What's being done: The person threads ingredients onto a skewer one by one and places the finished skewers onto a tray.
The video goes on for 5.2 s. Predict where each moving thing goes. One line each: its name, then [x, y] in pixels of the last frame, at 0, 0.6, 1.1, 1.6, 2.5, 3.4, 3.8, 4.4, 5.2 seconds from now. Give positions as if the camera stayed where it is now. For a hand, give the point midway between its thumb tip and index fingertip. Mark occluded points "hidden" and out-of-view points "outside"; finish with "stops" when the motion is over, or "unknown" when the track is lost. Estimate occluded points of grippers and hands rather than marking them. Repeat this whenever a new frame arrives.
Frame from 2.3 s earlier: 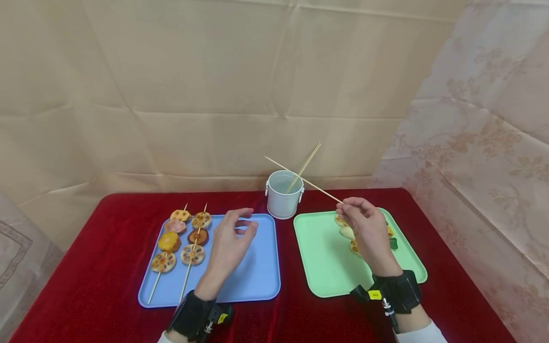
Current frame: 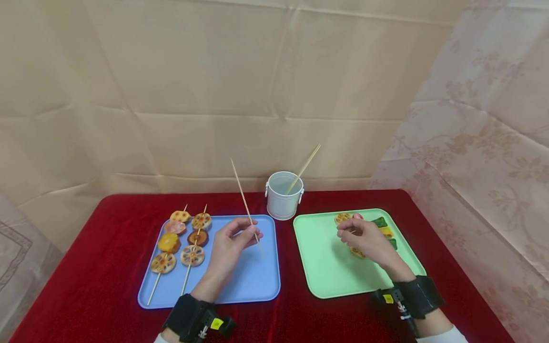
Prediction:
bamboo skewer: [245, 202] [246, 210] [246, 215] [249, 218] [249, 219] [255, 226] [263, 226] [274, 236] [275, 236]
lotus root slice: [359, 250] [359, 250] [359, 250] [358, 247] [349, 236] [324, 225] [315, 217] [315, 204] [315, 202]
left hand: [256, 225] [247, 228] [246, 230] [249, 232] [248, 233] [252, 240] [254, 245] [258, 253] [260, 254]
right hand: [338, 232] [361, 241] [361, 247] [356, 251] [347, 237] [324, 220] [316, 214] [315, 200] [316, 197]

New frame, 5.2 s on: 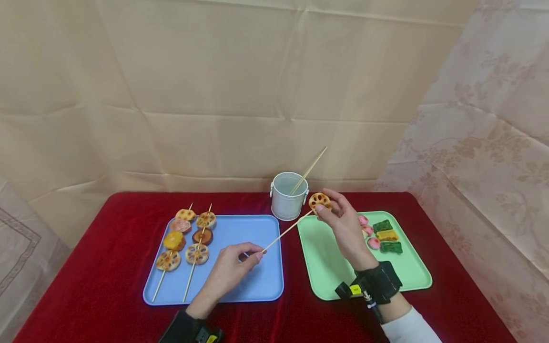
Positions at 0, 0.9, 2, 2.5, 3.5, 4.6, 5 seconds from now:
bamboo skewer: [280, 236] [282, 236] [281, 233] [280, 233] [275, 231] [269, 229] [269, 228]
lotus root slice: [320, 203] [314, 206] [283, 231] [277, 238] [269, 237] [263, 237] [262, 237]
right hand: [321, 198] [316, 202] [287, 226] [280, 231] [337, 221] [352, 233] [352, 233]

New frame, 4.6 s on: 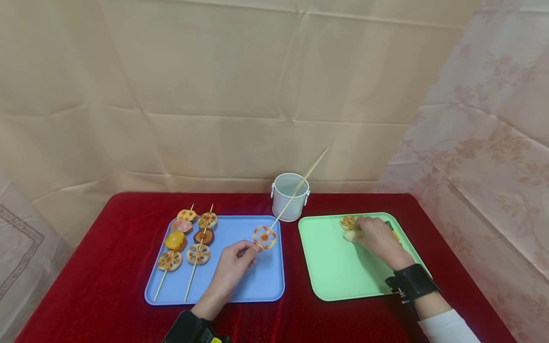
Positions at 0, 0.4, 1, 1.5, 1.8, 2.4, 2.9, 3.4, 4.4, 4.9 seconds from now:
bamboo skewer: [270, 230] [270, 228] [271, 229] [271, 231] [272, 231] [277, 237] stops
lotus root slice: [264, 237] [264, 237] [265, 238] [265, 239] [266, 239] [270, 245] stops
pale oval food slice with dark back: [353, 235] [350, 233] [338, 226] [324, 220] [315, 215] [313, 203] [311, 200] [307, 204] [288, 225] [284, 230]
left hand: [261, 249] [260, 249] [260, 250] [261, 252] [261, 251] [267, 256] stops
right hand: [353, 234] [352, 233] [336, 225] [324, 219] [317, 214] [315, 200] [314, 197] [310, 200] [293, 221] [288, 225]

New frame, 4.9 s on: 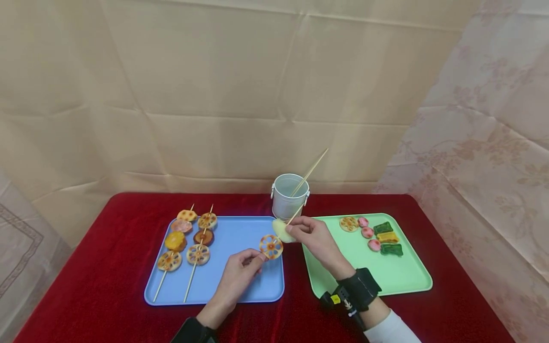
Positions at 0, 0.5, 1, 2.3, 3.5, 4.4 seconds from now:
lotus root slice: [349, 224] [349, 224] hidden [348, 223] [345, 224] [324, 225]
right hand: [288, 226] [301, 218] [331, 209] [347, 222] [342, 224] [322, 221]

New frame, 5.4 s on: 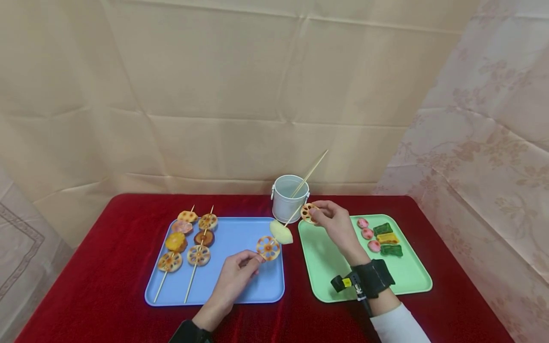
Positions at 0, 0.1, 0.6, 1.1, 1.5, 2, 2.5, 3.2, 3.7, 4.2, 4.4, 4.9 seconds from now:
lotus root slice: [311, 213] [311, 212] [313, 203] [312, 202] [309, 204] [304, 210] [298, 218] [297, 222] [295, 225] stops
right hand: [311, 208] [312, 205] [315, 197] [314, 197] [312, 198] [308, 202] [304, 212] [302, 219] [300, 222] stops

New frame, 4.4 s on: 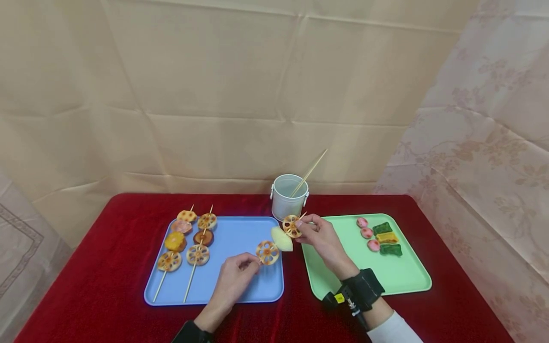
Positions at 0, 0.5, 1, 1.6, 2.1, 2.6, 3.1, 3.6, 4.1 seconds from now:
bamboo skewer: [275, 245] [275, 245] [274, 244] [241, 231] [223, 230] [231, 243] [232, 250] [231, 251] [222, 254]
lotus root slice: [268, 252] [267, 253] [265, 252] [235, 238] [217, 235] [227, 245] [230, 253] [229, 253] [223, 252]
pale oval food slice with dark back: [282, 239] [281, 238] [280, 237] [248, 223] [231, 223] [238, 234] [236, 237] [236, 237] [227, 236]
lotus root slice: [293, 227] [292, 227] [291, 225] [261, 211] [242, 214] [247, 225] [243, 225] [243, 225] [231, 224]
left hand: [261, 264] [263, 265] [260, 263] [229, 249] [211, 245] [219, 252] [226, 265] [222, 272] [218, 274]

